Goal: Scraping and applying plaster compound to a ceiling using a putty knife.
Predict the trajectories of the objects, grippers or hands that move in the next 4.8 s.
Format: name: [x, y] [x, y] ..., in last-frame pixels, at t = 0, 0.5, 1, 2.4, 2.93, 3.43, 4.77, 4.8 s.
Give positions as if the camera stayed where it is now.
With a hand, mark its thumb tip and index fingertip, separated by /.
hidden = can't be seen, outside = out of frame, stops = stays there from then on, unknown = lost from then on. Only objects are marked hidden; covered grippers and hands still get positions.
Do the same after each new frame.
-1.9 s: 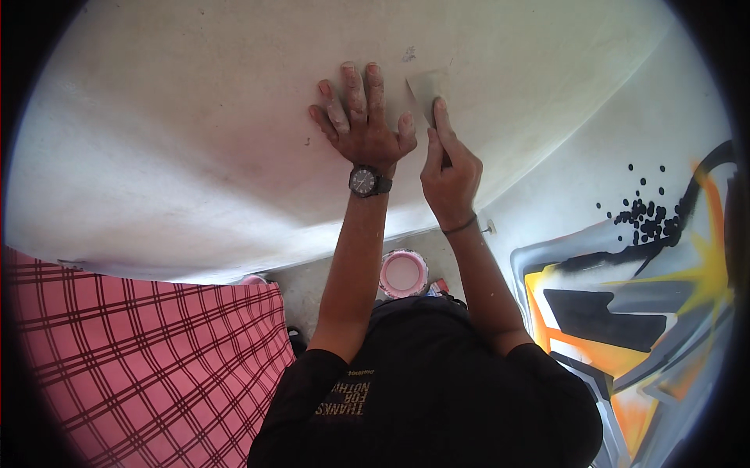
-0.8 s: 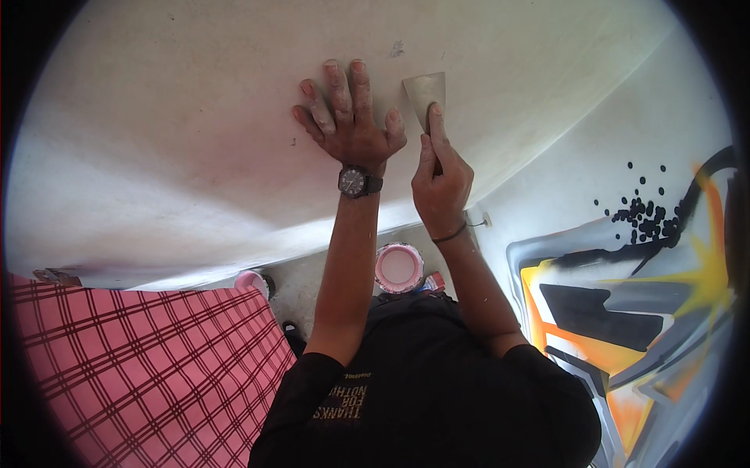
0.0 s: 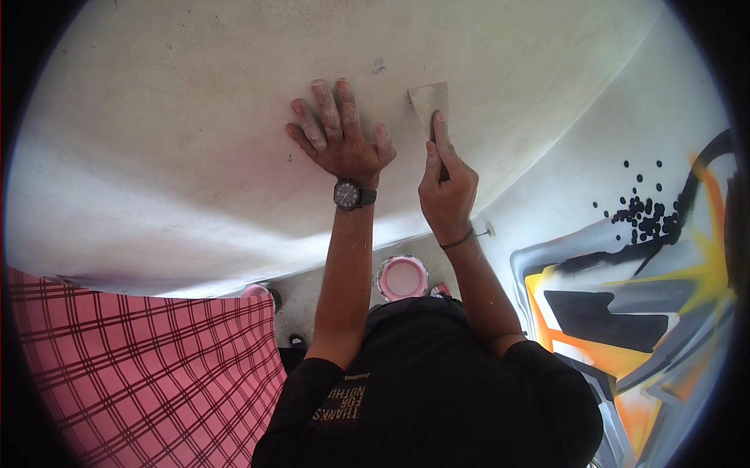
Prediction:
metal putty knife: [432, 112] [457, 90] [455, 115] [418, 118] [403, 127] [394, 130] [383, 142] [382, 137]
left hand: [378, 120]/[342, 79] [398, 117]/[364, 78] [404, 118]/[369, 78] [381, 118]/[348, 81] [364, 118]/[333, 80] [357, 122]/[326, 83] [335, 118]/[310, 83] [333, 118]/[307, 84]
right hand: [432, 148]/[439, 112] [455, 127]/[466, 93] [454, 146]/[463, 117] [421, 151]/[426, 116] [408, 157]/[410, 127] [398, 158]/[401, 129] [391, 159]/[392, 130] [391, 158]/[392, 129]

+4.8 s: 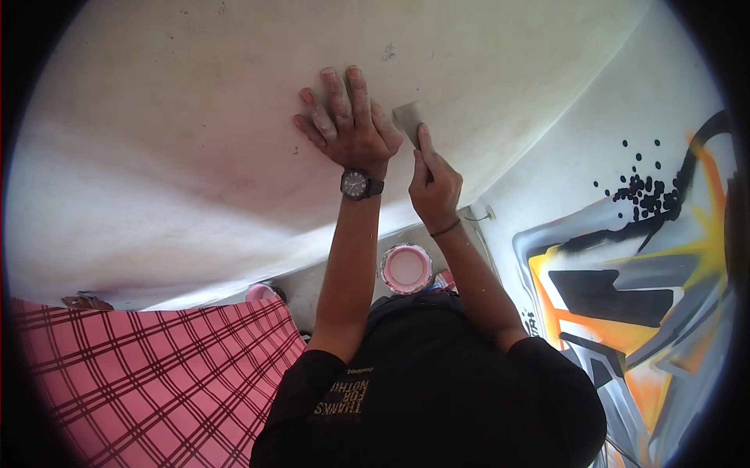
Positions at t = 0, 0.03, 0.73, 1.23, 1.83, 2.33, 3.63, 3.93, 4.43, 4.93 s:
metal putty knife: [415, 129] [414, 124] [408, 107] [402, 129] [405, 120] [429, 90] [471, 103] [468, 109] [487, 101] [472, 121]
left hand: [374, 104]/[350, 68] [372, 104]/[347, 68] [332, 111]/[315, 78] [334, 115]/[305, 83] [332, 114]/[295, 83] [353, 107]/[318, 75] [417, 99]/[391, 63] [421, 98]/[396, 64] stops
right hand: [422, 145]/[425, 118] [422, 144]/[425, 116] [408, 141]/[414, 111] [404, 152]/[405, 125] [408, 149]/[410, 117] [431, 125]/[436, 93] [473, 129]/[479, 103] [466, 136]/[474, 108] [487, 133]/[494, 104] [477, 148]/[472, 148]

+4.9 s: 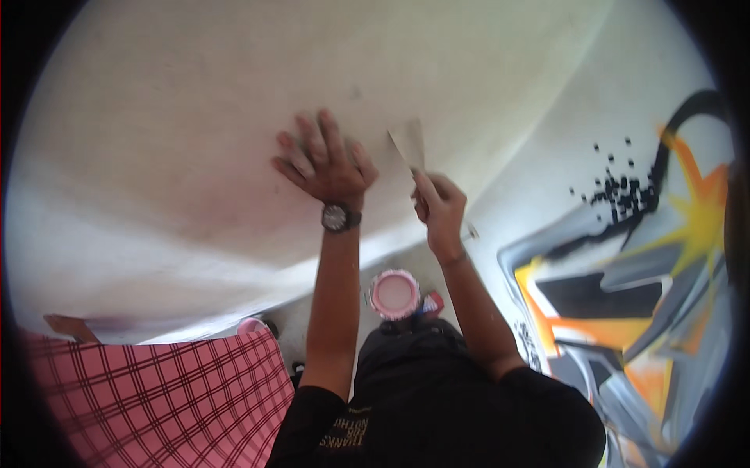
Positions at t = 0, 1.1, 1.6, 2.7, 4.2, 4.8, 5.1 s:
metal putty knife: [411, 150] [398, 168] [389, 159] [378, 168] [387, 165] [402, 164] [400, 160]
left hand: [352, 140]/[322, 109] [325, 144]/[294, 115] [324, 142]/[290, 115] [348, 180]/[301, 140] [364, 173]/[321, 132] [378, 171]/[344, 128] [375, 171]/[346, 129]
right hand: [418, 177]/[415, 178] [411, 193]/[408, 194] [398, 185]/[393, 189] [385, 188]/[381, 192] [398, 188]/[395, 199] [412, 187]/[408, 200] [409, 183]/[401, 191]

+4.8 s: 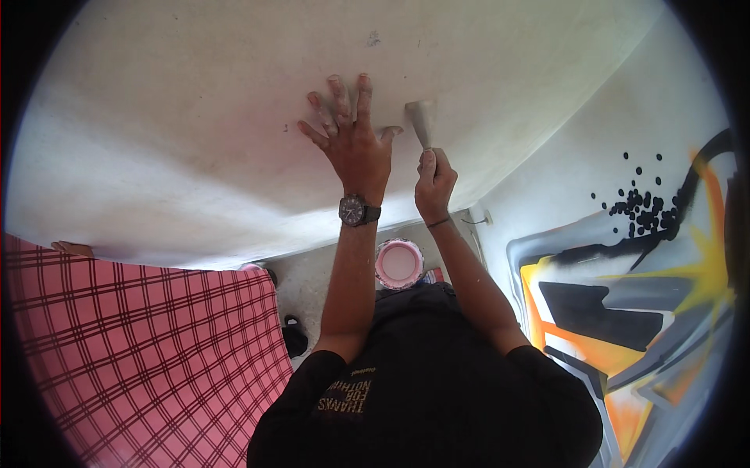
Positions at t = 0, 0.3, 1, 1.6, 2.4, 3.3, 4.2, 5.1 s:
metal putty knife: [423, 126] [422, 121] [326, 132] [304, 125] [300, 133] [311, 126] [319, 140] [303, 152]
left hand: [397, 128]/[366, 77] [394, 127]/[369, 79] [332, 154]/[351, 169] [307, 146]/[327, 168] [301, 148]/[324, 170] [314, 146]/[336, 165] [320, 159]/[342, 177] [302, 166]/[324, 185]
right hand: [430, 151]/[423, 163] [427, 145]/[418, 154] [401, 113]/[403, 89] unknown

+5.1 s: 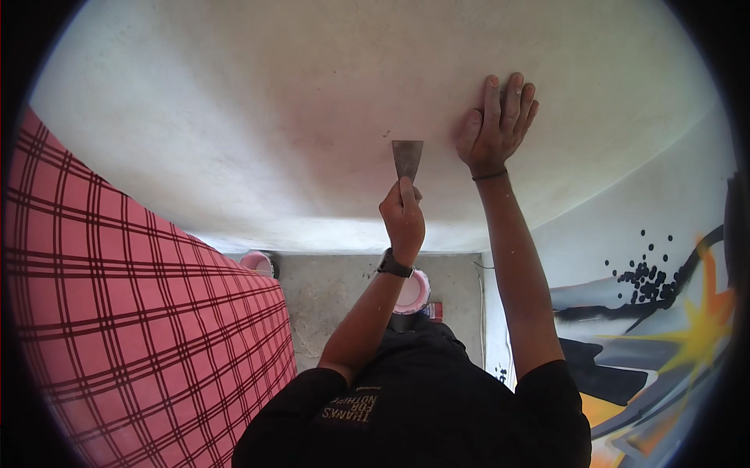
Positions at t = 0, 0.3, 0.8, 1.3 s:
right hand: [477, 110]/[487, 75] [473, 112]/[483, 76] [475, 108]/[485, 73] [490, 115]/[501, 82]

